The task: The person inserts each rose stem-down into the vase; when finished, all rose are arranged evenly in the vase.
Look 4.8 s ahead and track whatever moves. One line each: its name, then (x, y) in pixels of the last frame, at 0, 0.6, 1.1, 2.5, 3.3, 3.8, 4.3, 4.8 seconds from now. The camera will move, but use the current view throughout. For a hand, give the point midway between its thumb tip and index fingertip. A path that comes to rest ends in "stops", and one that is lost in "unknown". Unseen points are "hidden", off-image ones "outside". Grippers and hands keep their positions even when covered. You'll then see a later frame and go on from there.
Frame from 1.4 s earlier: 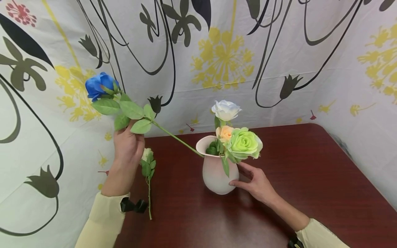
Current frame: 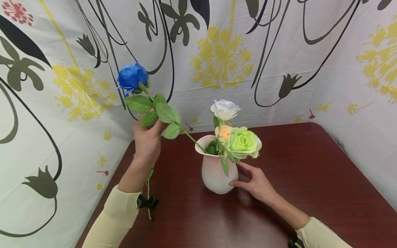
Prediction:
blue rose: (157, 107) (196, 131) stops
left hand: (168, 113) (200, 136) (185, 142) (154, 163) (153, 173) (153, 175) (152, 176) (147, 172)

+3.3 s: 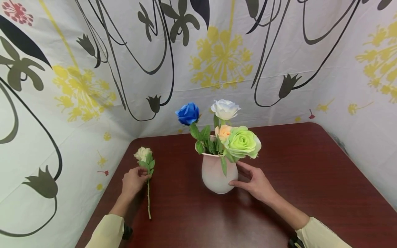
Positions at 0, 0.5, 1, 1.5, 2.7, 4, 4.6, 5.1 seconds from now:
cream rose: (148, 172) (148, 172) (148, 172) (145, 170) (138, 132) (131, 112) (130, 109) (134, 110)
left hand: (153, 173) (153, 175) (152, 176) (147, 172) (145, 140) (146, 116) (147, 114) (158, 119)

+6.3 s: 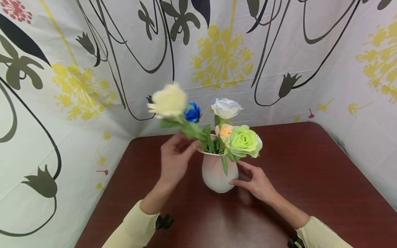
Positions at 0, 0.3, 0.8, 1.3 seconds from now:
cream rose: (187, 127) (214, 134) stops
left hand: (202, 140) (193, 154) (178, 160) unknown

